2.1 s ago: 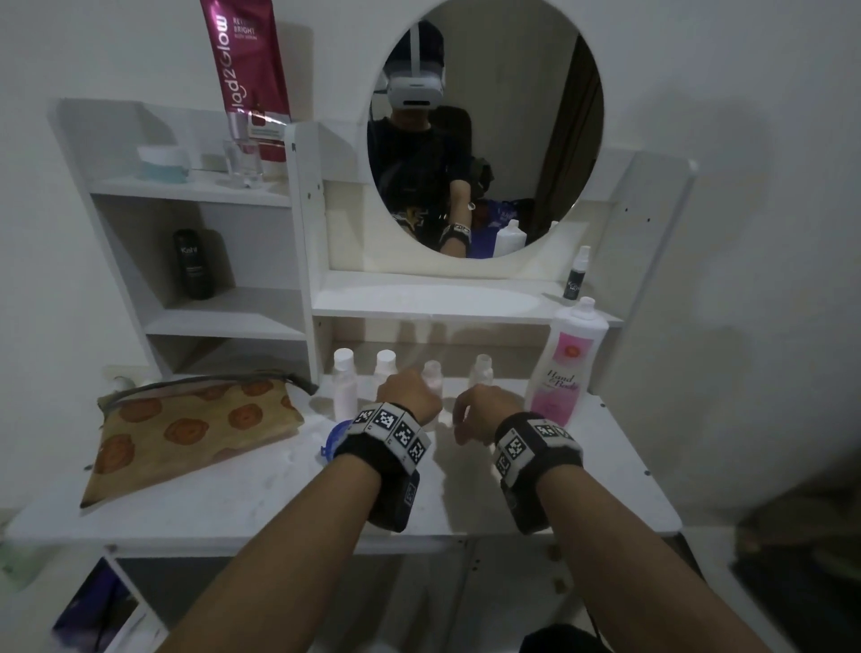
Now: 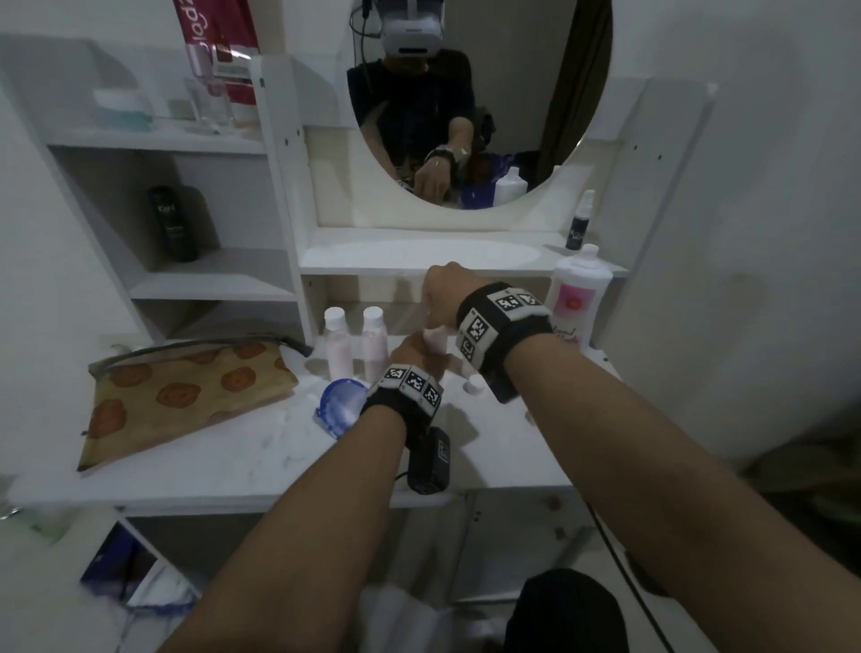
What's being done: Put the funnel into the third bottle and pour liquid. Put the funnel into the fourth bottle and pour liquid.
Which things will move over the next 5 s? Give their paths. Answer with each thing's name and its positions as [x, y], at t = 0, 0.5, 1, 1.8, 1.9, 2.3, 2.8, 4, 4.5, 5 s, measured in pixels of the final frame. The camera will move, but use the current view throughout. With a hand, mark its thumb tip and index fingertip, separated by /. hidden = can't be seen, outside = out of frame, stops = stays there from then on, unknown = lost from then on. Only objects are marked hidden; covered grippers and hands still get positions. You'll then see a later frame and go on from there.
blue plastic funnel: [342, 405] [342, 405] [342, 405] [342, 405] [342, 405] [342, 405] [342, 405] [358, 413] [427, 355] [492, 283]
left hand: [446, 351]/[436, 344] [437, 342]/[433, 343] [440, 351]/[429, 349] [443, 360]/[425, 353] [442, 359]/[426, 353] [441, 362]/[423, 351] [431, 377]/[420, 369] [331, 423]/[323, 433] [389, 365]/[387, 375] [453, 292]/[459, 302]
right hand: [434, 314]/[436, 302] [419, 324]/[433, 312] [420, 320]/[443, 313] [418, 326]/[429, 308] [415, 316]/[428, 300] [417, 322]/[429, 311] [464, 328]/[489, 286] [463, 366]/[476, 351] stops

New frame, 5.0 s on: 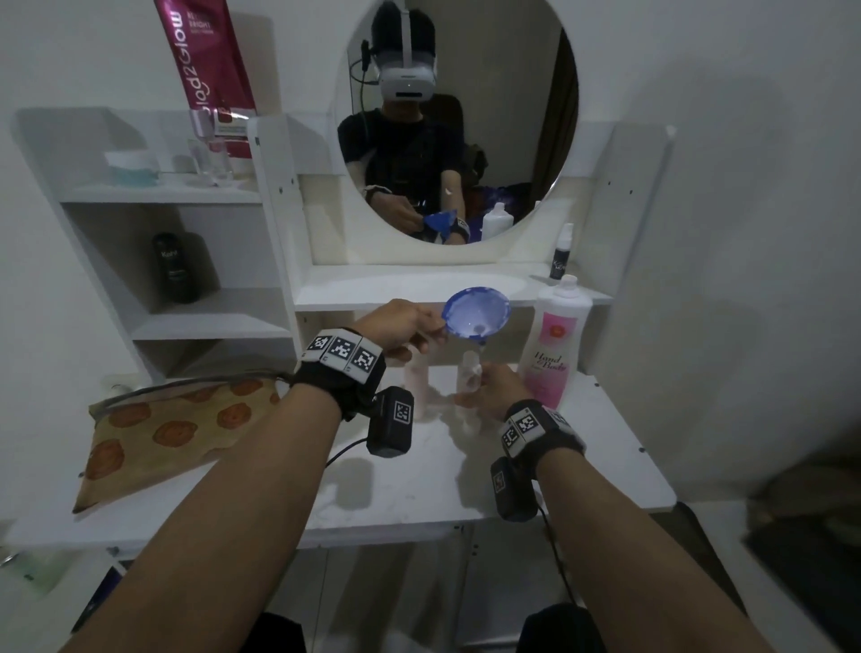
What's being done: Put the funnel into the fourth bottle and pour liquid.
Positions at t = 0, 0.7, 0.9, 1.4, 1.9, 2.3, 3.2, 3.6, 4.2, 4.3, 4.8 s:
large white and pink lotion bottle: [553, 343] [553, 343] [553, 343] [552, 346] [549, 338] [574, 289] [570, 254] [561, 241] stops
right hand: [452, 398]/[467, 383] [453, 397]/[469, 383] [454, 401]/[473, 371] [534, 353]/[589, 323] [530, 359]/[544, 336] [565, 312]/[550, 284] [572, 279]/[541, 252] [566, 272]/[532, 247] [567, 263]/[529, 240] [563, 265]/[528, 242] [560, 268]/[527, 245]

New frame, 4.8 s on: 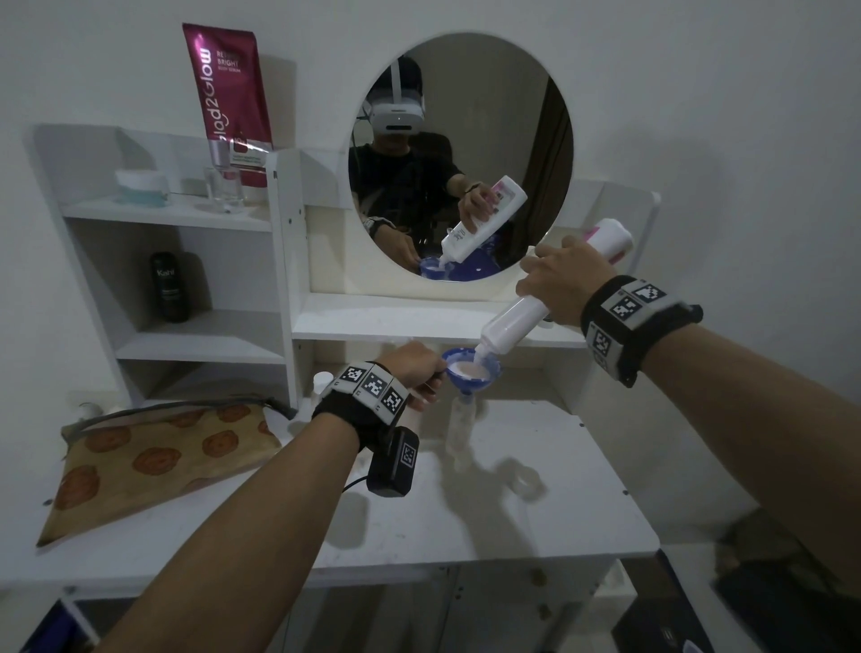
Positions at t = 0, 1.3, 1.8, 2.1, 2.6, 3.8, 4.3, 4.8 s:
large white and pink lotion bottle: [554, 288] [575, 331] [546, 377] [539, 393] [546, 392] stops
right hand: [558, 315]/[526, 291] [565, 342]/[547, 322] [563, 417]/[543, 383] [538, 419]/[535, 391] [569, 418]/[554, 406] [445, 426]/[461, 400] [449, 426]/[460, 405] [448, 428]/[462, 396]

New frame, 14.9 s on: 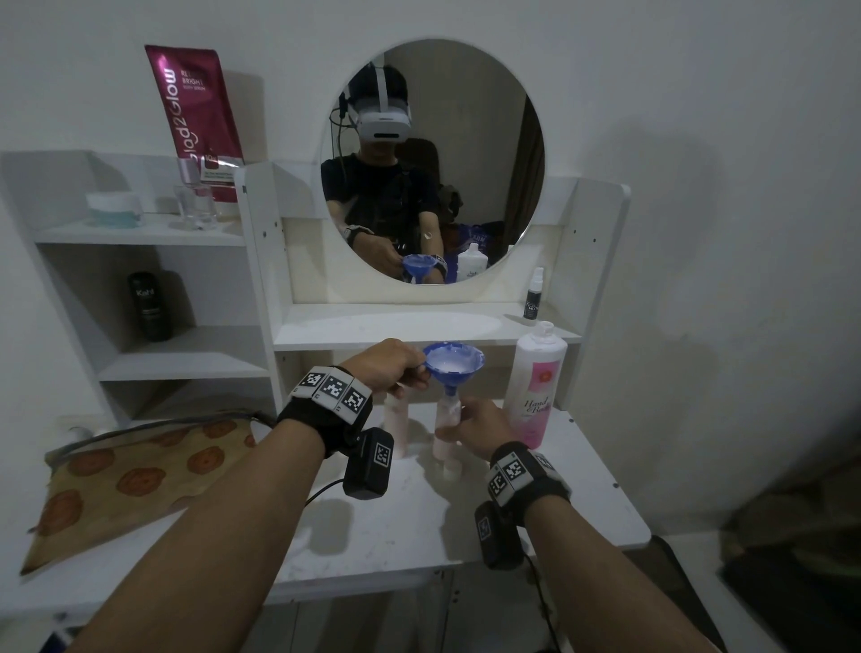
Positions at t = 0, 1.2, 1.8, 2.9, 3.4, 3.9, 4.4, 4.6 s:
blue plastic funnel: [452, 362] [457, 360] [455, 354] [396, 470] [345, 507] [358, 502] [373, 497] [373, 497]
small white bottle cap: [452, 470] [452, 470] [452, 470] [452, 470] [452, 470] [452, 470] [455, 423] [456, 403]
left hand: [418, 358]/[426, 371] [422, 359]/[428, 371] [422, 353]/[427, 366] [364, 446]/[361, 465] [329, 477]/[326, 485] [427, 460]/[425, 445] [447, 479]/[452, 472] [458, 419]/[457, 408]
right hand: [437, 432]/[446, 414] [437, 433]/[446, 417] [437, 433]/[444, 418] [446, 434]/[449, 419] [444, 433]/[448, 416] [445, 433]/[451, 421] [450, 433]/[453, 418] [451, 423]/[453, 415]

